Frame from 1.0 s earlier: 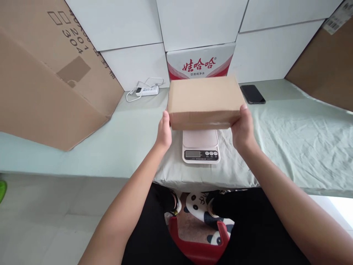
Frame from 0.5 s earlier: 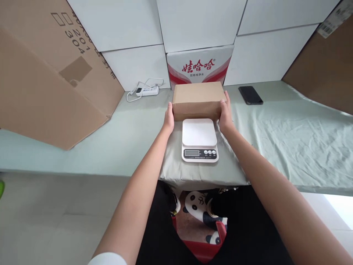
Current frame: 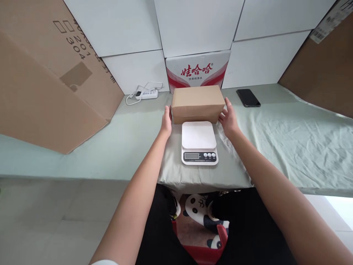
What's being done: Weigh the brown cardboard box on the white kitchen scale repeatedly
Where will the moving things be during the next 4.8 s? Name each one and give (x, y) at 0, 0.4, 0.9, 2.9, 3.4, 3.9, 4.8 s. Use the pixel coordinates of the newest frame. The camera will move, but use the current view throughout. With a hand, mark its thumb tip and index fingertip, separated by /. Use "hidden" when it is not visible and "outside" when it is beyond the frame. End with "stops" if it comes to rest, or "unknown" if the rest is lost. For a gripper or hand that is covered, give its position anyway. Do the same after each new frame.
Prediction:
small brown cardboard box: (198, 104) (203, 97) (205, 119) (201, 103) (200, 103) (205, 108) (204, 120)
left hand: (164, 105)/(173, 103) (164, 106)/(179, 103) (165, 135)/(178, 123) unknown
right hand: (227, 102)/(222, 96) (235, 101)/(229, 86) (238, 131)/(229, 115) (228, 101)/(226, 93) (223, 103)/(219, 96) (230, 121)/(228, 105) (228, 131)/(226, 114)

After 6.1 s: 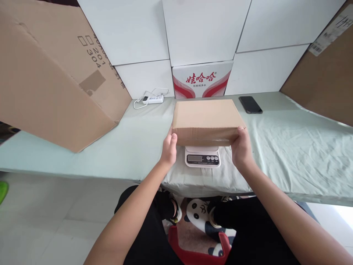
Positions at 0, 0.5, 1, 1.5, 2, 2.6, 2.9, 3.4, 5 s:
small brown cardboard box: (207, 123) (207, 98) (203, 109) (203, 109) (206, 108) (209, 125) (208, 126) (208, 126) (203, 109)
left hand: (174, 132)/(182, 121) (174, 103)/(184, 100) (168, 109)/(173, 108) (175, 110)/(184, 110) (174, 119)/(179, 107) (176, 139)/(181, 126) (174, 137)/(181, 126) (175, 138)/(180, 126) (184, 111)/(184, 106)
right hand: (239, 126)/(229, 117) (235, 100)/(237, 87) (233, 105)/(234, 98) (222, 111)/(219, 104) (225, 124)/(232, 107) (227, 137)/(236, 116) (228, 137)/(239, 117) (229, 137)/(239, 117) (222, 110)/(223, 97)

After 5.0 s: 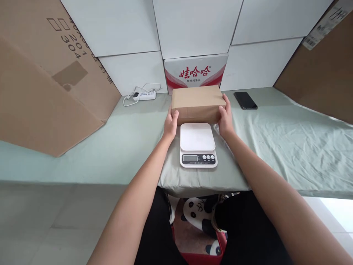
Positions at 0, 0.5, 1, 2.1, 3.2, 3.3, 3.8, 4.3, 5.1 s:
small brown cardboard box: (197, 105) (197, 106) (198, 100) (201, 122) (200, 123) (200, 123) (200, 123) (200, 123) (197, 106)
left hand: (177, 107)/(177, 102) (155, 106)/(156, 105) (171, 105)/(177, 102) (166, 136)/(175, 126) (158, 135)/(164, 122) (152, 133)/(157, 119) (150, 132)/(154, 118) (162, 134)/(171, 124) (157, 104)/(163, 103)
right hand: (218, 105)/(219, 91) (241, 102)/(237, 97) unknown

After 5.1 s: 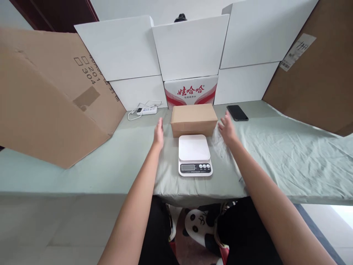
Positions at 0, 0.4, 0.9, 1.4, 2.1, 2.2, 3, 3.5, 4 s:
small brown cardboard box: (194, 120) (194, 120) (193, 120) (199, 128) (200, 135) (200, 135) (199, 135) (198, 135) (199, 117)
left hand: (158, 119)/(163, 117) (162, 121)/(168, 120) (171, 122)/(177, 121) (168, 145)/(175, 134) (172, 151)/(178, 139) (172, 151)/(178, 139) (150, 142)/(152, 130) (165, 144)/(176, 138) (168, 128)/(177, 120)
right hand: (226, 116)/(225, 111) (219, 120)/(213, 118) (212, 121)/(208, 115) (219, 141)/(222, 126) (220, 147)/(220, 131) (220, 147)/(220, 131) (249, 135)/(252, 122) (232, 137)/(223, 126) (216, 123)/(220, 108)

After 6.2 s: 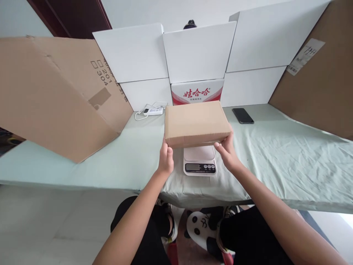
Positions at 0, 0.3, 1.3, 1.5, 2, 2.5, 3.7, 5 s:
small brown cardboard box: (197, 124) (201, 132) (203, 137) (203, 137) (203, 136) (203, 136) (202, 126) (199, 121)
left hand: (169, 146)/(173, 130) (170, 152)/(176, 135) (173, 152)/(181, 140) (172, 151)/(181, 140) (172, 150)/(180, 137) (151, 142)/(156, 130) (172, 137)/(179, 125) unknown

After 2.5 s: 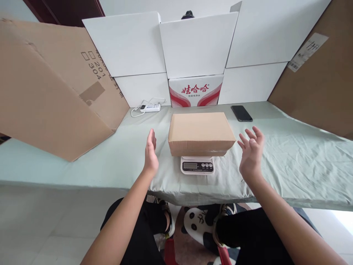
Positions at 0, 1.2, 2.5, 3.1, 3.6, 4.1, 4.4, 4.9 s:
small brown cardboard box: (201, 134) (200, 124) (197, 118) (202, 113) (205, 134) stops
left hand: (146, 141)/(152, 128) (169, 135)/(176, 122) unknown
right hand: (248, 138)/(250, 126) (225, 131)/(227, 116) (216, 122)/(219, 113) (219, 125)/(230, 105) (224, 146)/(235, 126) (222, 146)/(232, 127) (239, 140)/(253, 121) (248, 136)/(251, 123)

